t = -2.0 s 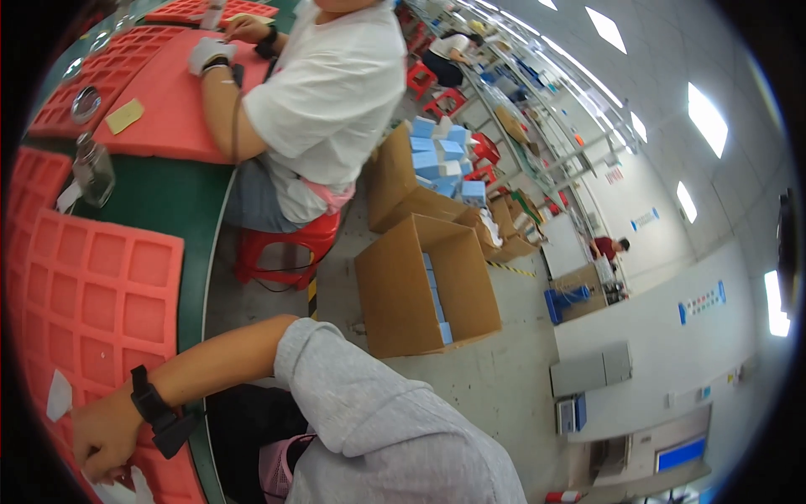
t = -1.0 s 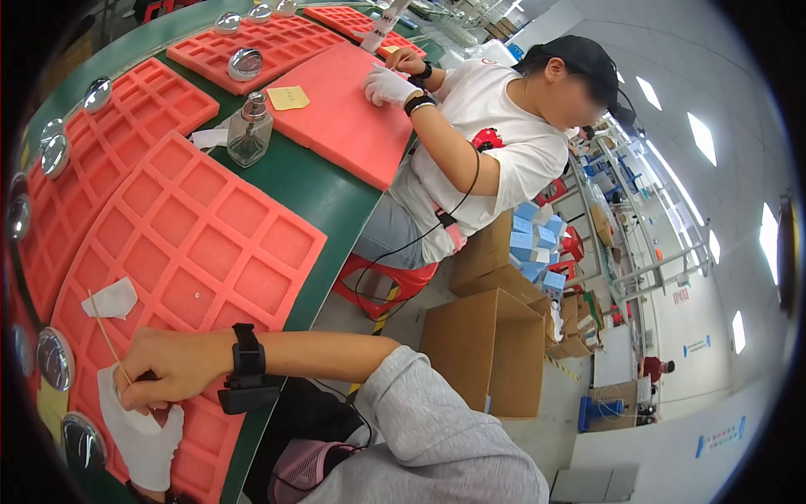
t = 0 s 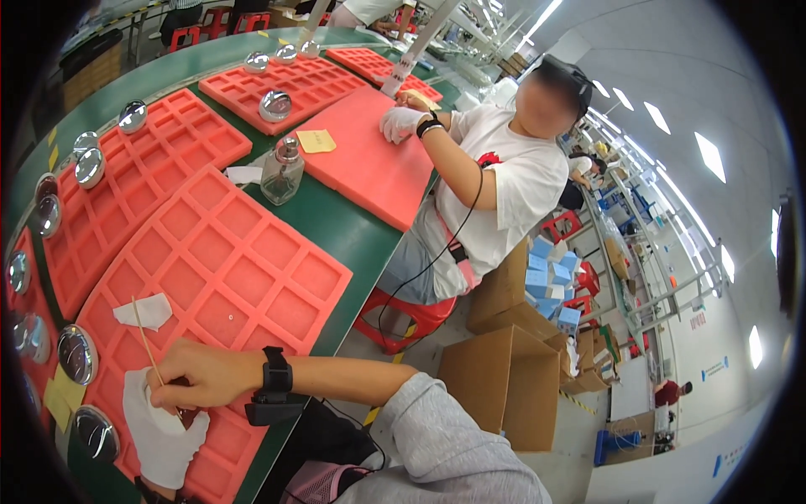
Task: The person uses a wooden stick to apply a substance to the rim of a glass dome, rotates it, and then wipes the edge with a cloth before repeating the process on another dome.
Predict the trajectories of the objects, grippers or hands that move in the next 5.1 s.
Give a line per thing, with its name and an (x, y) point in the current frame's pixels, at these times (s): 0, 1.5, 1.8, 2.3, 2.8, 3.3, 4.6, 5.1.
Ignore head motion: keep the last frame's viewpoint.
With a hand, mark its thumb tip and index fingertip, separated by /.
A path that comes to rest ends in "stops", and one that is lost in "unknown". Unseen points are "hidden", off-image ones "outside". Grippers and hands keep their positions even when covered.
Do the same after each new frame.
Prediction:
thin wooden stick: (149, 349) (176, 320) (167, 319) (170, 328) (166, 330) (167, 323) (169, 331) (170, 331)
glass dome with white base: (173, 413) (188, 396) stops
left hand: (196, 414)/(168, 388) (204, 407)/(177, 366) (204, 407)/(168, 360) stops
right hand: (157, 394)/(175, 405) (165, 348)/(185, 372) (159, 349)/(180, 373) (158, 359)/(177, 379) (157, 358)/(176, 380) (157, 344)/(175, 368) (159, 373)/(177, 384) (159, 358)/(180, 378)

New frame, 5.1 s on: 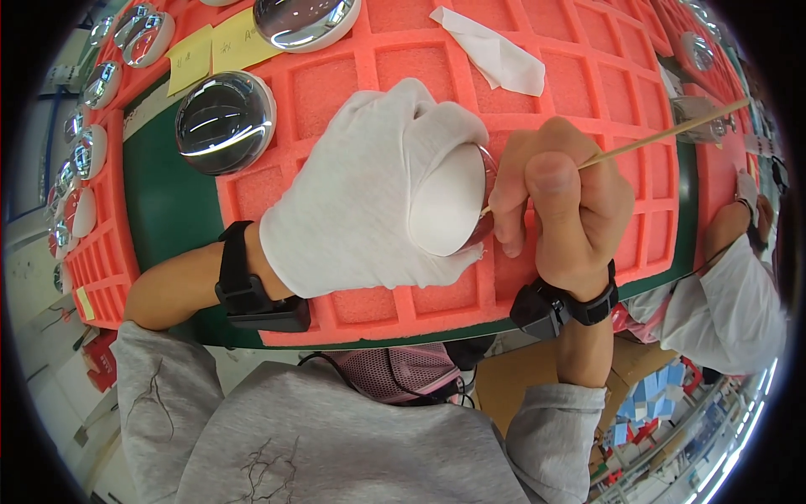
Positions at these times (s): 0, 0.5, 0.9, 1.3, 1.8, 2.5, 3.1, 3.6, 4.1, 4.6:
thin wooden stick: (611, 154) (606, 141) (602, 136) (601, 140) (598, 147) (602, 148) (660, 190) (559, 264) (566, 270) (551, 342)
glass dome with white base: (450, 199) (455, 197) (452, 195) (452, 194) (447, 195) (450, 194) (456, 209) (468, 202) (470, 188) (445, 192)
left hand: (454, 232)/(480, 144) (456, 230)/(486, 147) (455, 228)/(480, 145) (457, 228)/(480, 143) (457, 229)/(481, 144) (459, 230)/(476, 146) (456, 228)/(505, 152) (461, 195)/(472, 149) (454, 217)/(487, 128) (439, 242)/(482, 136)
right hand: (543, 153)/(509, 195) (545, 140)/(510, 187) (551, 147)/(510, 188) (557, 144)/(516, 191) (541, 149)/(508, 194) (531, 164)/(507, 203) (582, 173)/(563, 171) (518, 205)/(520, 172) (520, 207)/(534, 204) (516, 311)/(516, 280)

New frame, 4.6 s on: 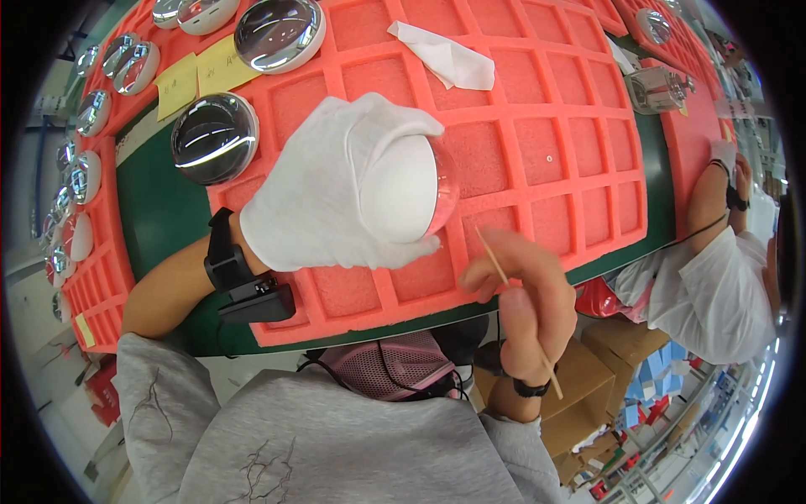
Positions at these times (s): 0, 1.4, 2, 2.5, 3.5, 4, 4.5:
thin wooden stick: (521, 312) (484, 306) (486, 287) (472, 285) (457, 324) (457, 309) (461, 305)
glass dome with white base: (408, 188) (408, 187) (411, 242) (414, 244) (412, 217) stops
left hand: (409, 236)/(434, 135) (406, 239)/(438, 126) (407, 283)/(451, 185) (403, 311)/(457, 197) (414, 260)/(464, 186) (418, 247)/(452, 184) (416, 248)/(450, 183)
right hand: (484, 287)/(479, 257) (456, 279)/(466, 252) (449, 273)/(483, 226) (391, 298)/(478, 213) (448, 303)/(463, 267) (447, 289)/(457, 253) (449, 286)/(461, 245)

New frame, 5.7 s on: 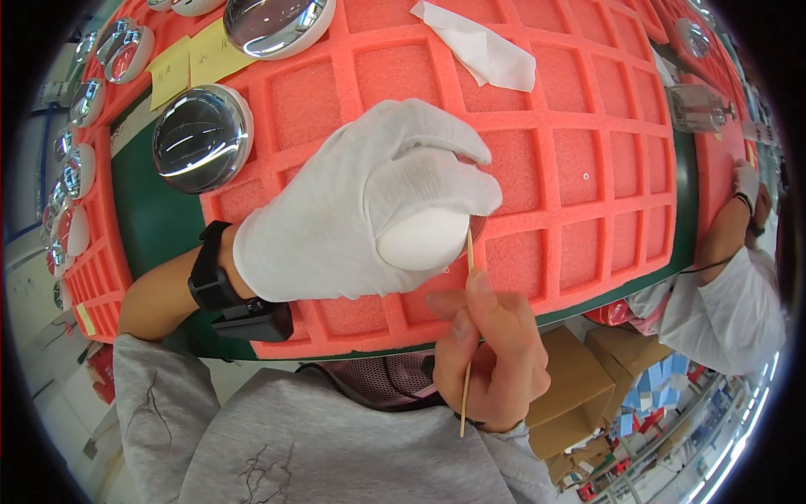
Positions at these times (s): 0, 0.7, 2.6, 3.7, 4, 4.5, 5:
thin wooden stick: (470, 330) (478, 333) (485, 328) (484, 306) (487, 330) (483, 302) (488, 297)
glass dome with white base: (428, 231) (435, 229) (444, 223) (436, 218) (441, 216) (435, 216) (422, 212)
left hand: (435, 251)/(478, 204) (435, 247)/(485, 201) (439, 241)/(490, 167) (431, 237)/(485, 168) (429, 242)/(486, 177) (434, 239)/(490, 170) (431, 246)/(486, 165)
right hand: (472, 302)/(481, 269) (481, 298)/(489, 264) (487, 276)/(491, 236) (488, 260)/(488, 219) (490, 285)/(491, 248) (486, 256)/(481, 214) (485, 246)/(474, 202)

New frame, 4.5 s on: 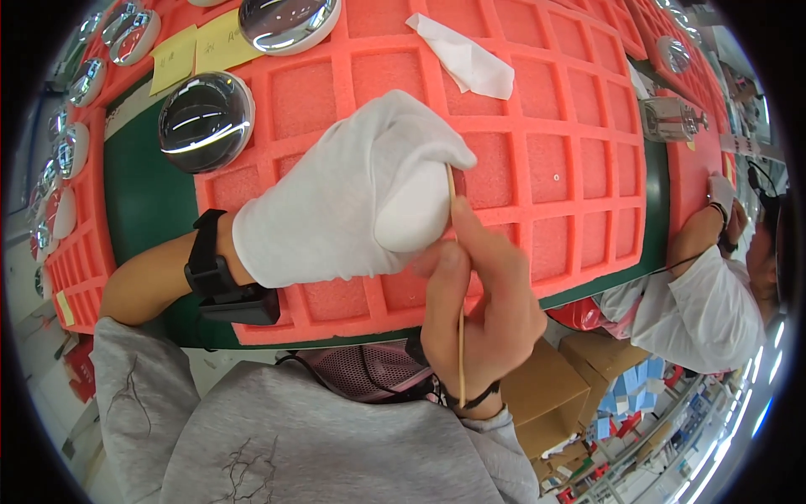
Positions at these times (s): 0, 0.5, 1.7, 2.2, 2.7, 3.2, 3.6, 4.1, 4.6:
thin wooden stick: (460, 285) (465, 279) (497, 246) (498, 263) (480, 262) (475, 260) (476, 267) (486, 280) (495, 277)
glass dome with white base: (417, 207) (406, 203) (409, 185) (415, 199) (410, 200) (403, 197) (402, 198) (415, 211) (424, 213)
left hand: (415, 230)/(468, 166) (412, 236)/(465, 162) (415, 222)/(454, 104) (421, 277)/(421, 140) (413, 275)/(403, 122) (398, 282)/(404, 132) (395, 281)/(392, 144) (381, 158)/(441, 177) (390, 121)/(462, 174)
right hand: (462, 244)/(459, 204) (461, 234)/(453, 193) (459, 214)/(472, 178) (376, 286)/(504, 158) (383, 297)/(509, 155) (382, 282)/(499, 157) (382, 287)/(499, 166) (397, 286)/(498, 172) (416, 287)/(504, 171)

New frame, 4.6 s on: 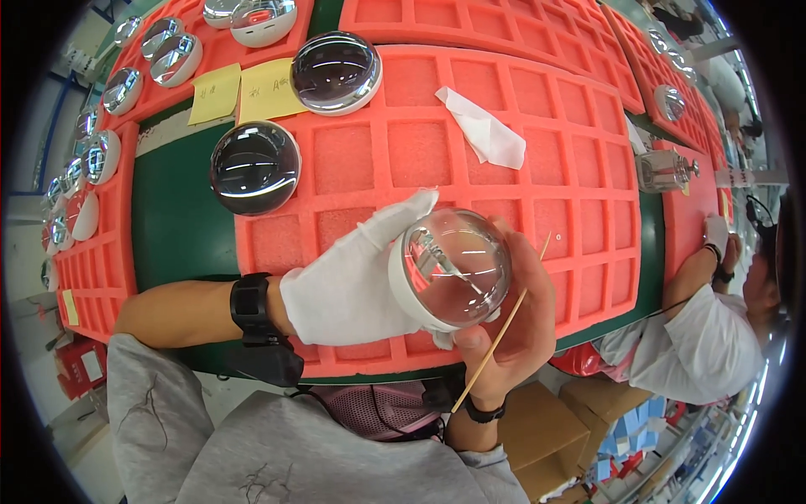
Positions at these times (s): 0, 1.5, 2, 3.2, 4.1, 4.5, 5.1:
thin wooden stick: (506, 324) (540, 344) (531, 345) (490, 298) (476, 295) (480, 287) (483, 278)
glass dome with white base: (450, 271) (432, 257) (427, 260) (441, 282) (436, 272) stops
left hand: (425, 192)/(481, 239) (428, 321)/(475, 243) (424, 314)/(478, 238) (439, 308)/(481, 253) (432, 298)/(467, 252) stops
right hand: (441, 331)/(516, 235) (536, 366)/(497, 332) (545, 355)/(505, 355) (477, 302)/(489, 350) (470, 280)/(483, 345) (486, 281)/(467, 318) (480, 277)/(478, 318)

